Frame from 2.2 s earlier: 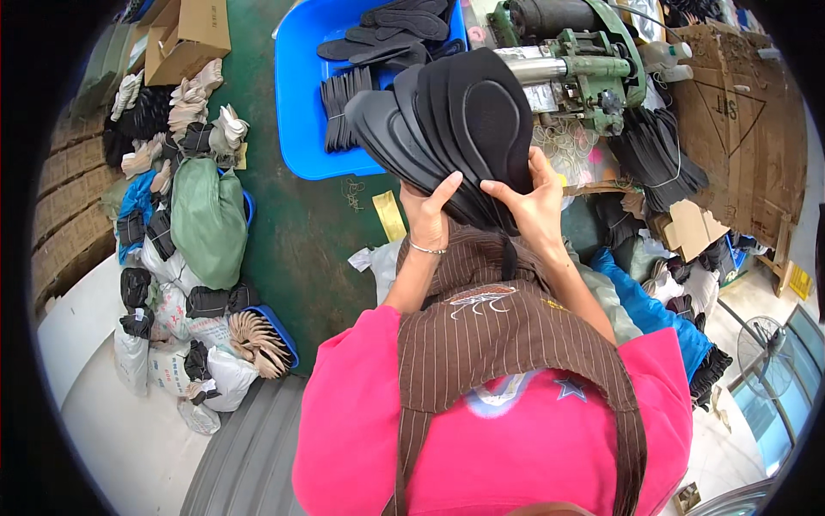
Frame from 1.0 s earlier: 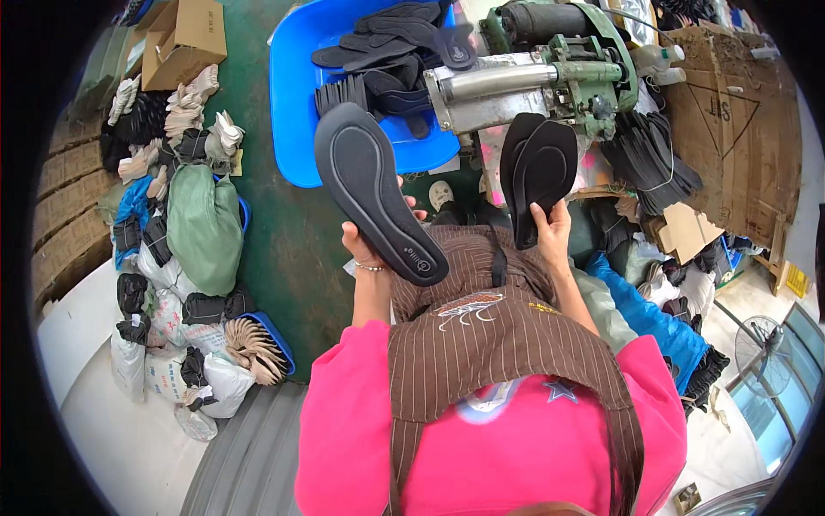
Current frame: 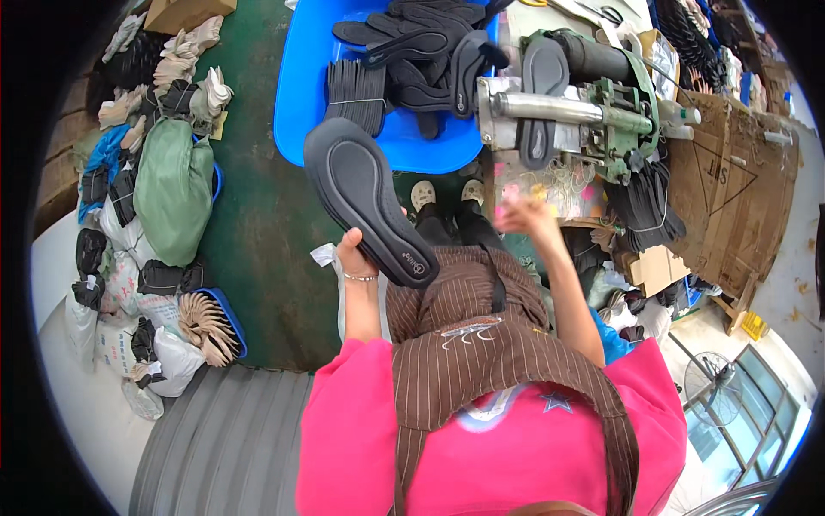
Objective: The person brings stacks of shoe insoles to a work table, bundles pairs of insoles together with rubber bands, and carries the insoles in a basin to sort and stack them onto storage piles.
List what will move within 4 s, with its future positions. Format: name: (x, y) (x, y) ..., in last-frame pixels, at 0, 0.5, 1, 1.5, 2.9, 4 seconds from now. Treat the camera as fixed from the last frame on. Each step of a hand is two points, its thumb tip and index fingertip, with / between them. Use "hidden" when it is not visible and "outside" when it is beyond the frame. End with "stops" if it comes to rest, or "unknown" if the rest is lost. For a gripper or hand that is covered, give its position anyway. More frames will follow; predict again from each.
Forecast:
stack of black insoles with logo: (367, 203) (338, 259) (342, 268) (322, 229) (453, 212) (471, 194)
few loose black insoles: (406, 48) (406, 48) (420, 37) (382, 138) (562, 152) (550, 121)
left hand: (353, 229)/(382, 193) (336, 281)/(346, 259) (336, 288)/(347, 272) (325, 260)/(335, 222) (428, 225)/(442, 189) (485, 223)/(472, 190)
right hand: (510, 199)/(502, 205) (428, 88)/(426, 85) (416, 23)/(429, 33) (405, 165)/(402, 155) (548, 172)/(553, 165) (520, 166)/(509, 163)

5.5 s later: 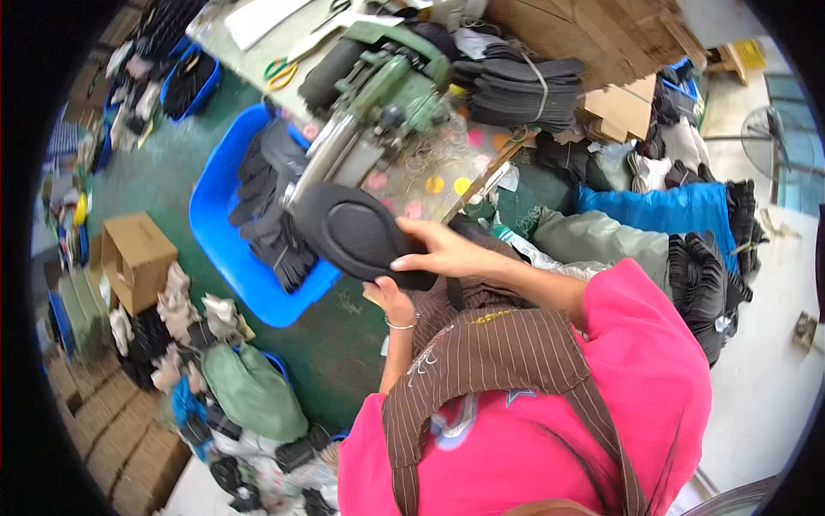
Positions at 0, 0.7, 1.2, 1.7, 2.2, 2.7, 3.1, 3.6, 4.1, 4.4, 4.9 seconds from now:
stack of black insoles with logo: (361, 235) (527, 71) (549, 60) (544, 71) hidden hidden hidden hidden hidden hidden hidden
large banded bundle of black insoles: (522, 90) (522, 90) (527, 101) (517, 109) (555, 163) (435, 231) (325, 391) (292, 412) (268, 433) (259, 423) (214, 405)
left hand: (376, 275)/(365, 242) (530, 85)/(512, 83) (521, 59)/(521, 60) (537, 87)/(509, 59) (575, 159)/(561, 103) (464, 329)/(350, 308) (386, 419)/(336, 430) (308, 444)/(305, 435) (275, 462)/(280, 448) (253, 454)/(260, 443) (202, 430)/(211, 426)
right hand: (396, 257)/(387, 228) (550, 91)/(553, 71) (535, 107)/(526, 89) (553, 157)/(545, 152) (571, 155)/(550, 148) (419, 197)/(380, 185) (307, 397)/(277, 391) (250, 409)/(246, 405) (222, 421)/(222, 419) (213, 388)/(212, 383) (214, 314)/(216, 308)

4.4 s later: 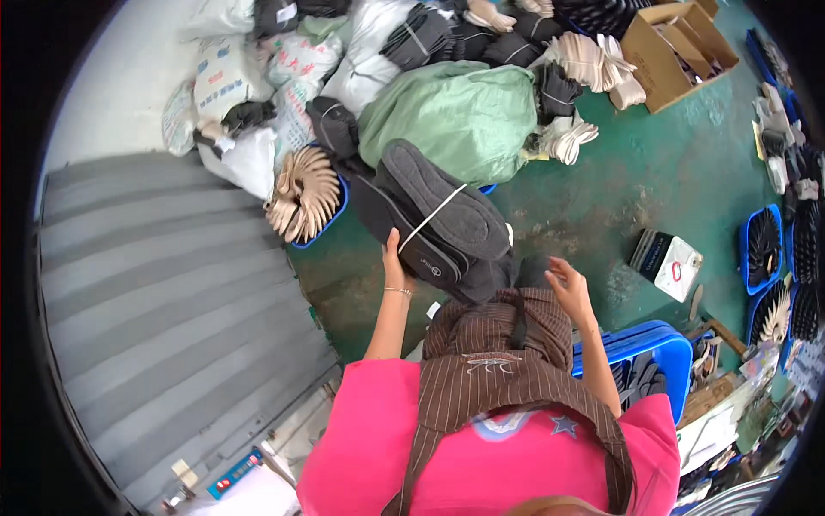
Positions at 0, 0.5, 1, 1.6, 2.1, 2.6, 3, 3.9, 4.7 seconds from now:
large banded bundle of black insoles: (432, 222) (473, 115) (509, 42) hidden hidden hidden hidden (504, 45) (504, 45)
blue plastic basin of insoles: (634, 377) (634, 377) (634, 377) (634, 377) (618, 390) (614, 392) (683, 380) (712, 177) (682, 154)
left hand: (393, 232)/(402, 228) (454, 86)/(447, 96) (531, 16)/(523, 26) (664, 294)/(665, 286) (679, 351)/(690, 349) (685, 367)/(694, 363) (751, 328)/(757, 317) (534, 226)/(532, 205) (619, 214)/(596, 224)
right hand: (547, 275)/(551, 259) (603, 250)/(604, 247) (585, 272)/(585, 273) (587, 436)/(585, 435) (619, 448)/(612, 451) (537, 409)/(528, 411) (580, 432)/(578, 431) (702, 212)/(700, 211) (646, 144)/(640, 146)

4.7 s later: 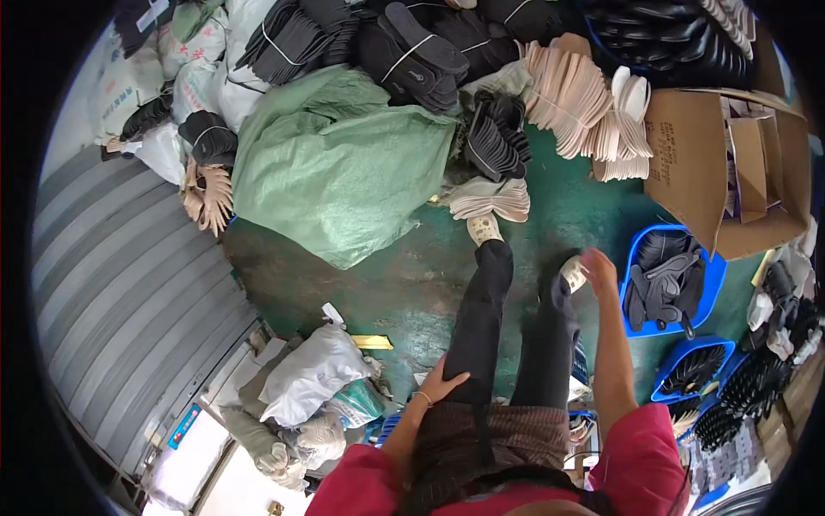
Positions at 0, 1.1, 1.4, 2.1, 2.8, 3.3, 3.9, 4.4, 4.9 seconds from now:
large banded bundle of black insoles: (410, 58) (410, 58) (410, 58) (397, 53) (433, 256) (441, 278) (451, 269) (441, 234) (445, 203)
banded bundle of dark grey insoles: (477, 45) (477, 45) (477, 45) (477, 45) (477, 45) (434, 69) (444, 77) (443, 55) (443, 55)
small banded bundle of black insoles: (522, 15) (522, 15) (522, 15) (522, 15) (522, 15) (522, 15) (522, 15) (522, 15) (505, 4)
banded bundle of beige insoles: (567, 93) (567, 93) (567, 93) (567, 93) (567, 93) (567, 93) (567, 93) (566, 77) (575, 118)
left hand: (463, 372)/(445, 353) (495, 274)/(478, 281) (392, 89)/(386, 106) (337, 80)/(356, 84) (401, 235)/(431, 215) (408, 254)/(433, 241) (416, 243)/(441, 234) (403, 223)/(427, 215) (413, 190)/(438, 193)
right hand: (593, 255)/(587, 247) (538, 82)/(533, 74) (522, 76)/(516, 65) (413, 70)/(430, 46) (464, 54)/(486, 32) (463, 98)/(470, 68) (466, 108)/(471, 76) (529, 92)/(532, 89) (534, 21)/(550, 25)

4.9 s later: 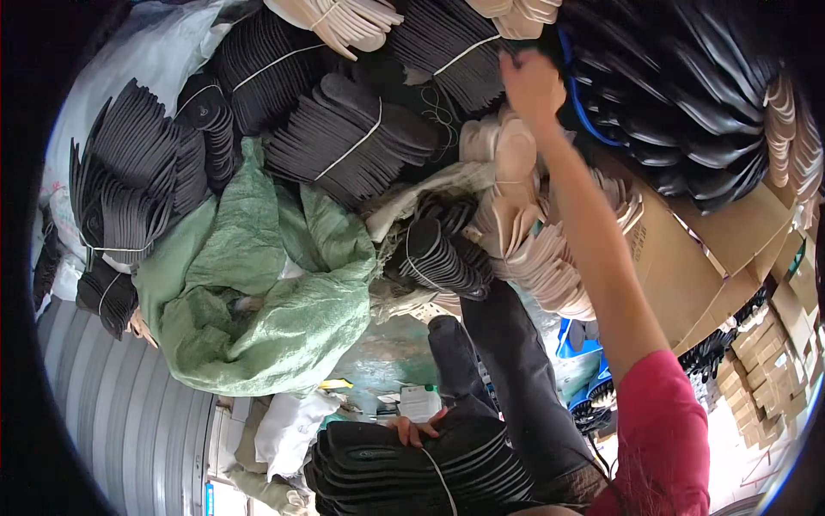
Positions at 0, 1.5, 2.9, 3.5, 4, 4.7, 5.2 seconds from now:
large banded bundle of black insoles: (419, 470) (420, 482) (307, 489) (300, 474) (296, 480) (290, 488) outside
small banded bundle of black insoles: (454, 54) (444, 90) hidden hidden hidden (197, 236) (363, 87)
thick banded bundle of black insoles: (135, 174) (135, 174) (145, 176) (182, 171) (194, 175) (154, 167) (152, 178)
left hand: (379, 435)/(404, 441) (396, 450)/(416, 452) (304, 461)/(310, 462) (300, 448)/(302, 454) unknown
right hand: (496, 70)/(519, 74) (475, 134)/(490, 99) (117, 246)/(86, 229) (152, 249)/(129, 250) (178, 259)/(149, 263) (137, 246)/(113, 246) (362, 38)/(367, 25)

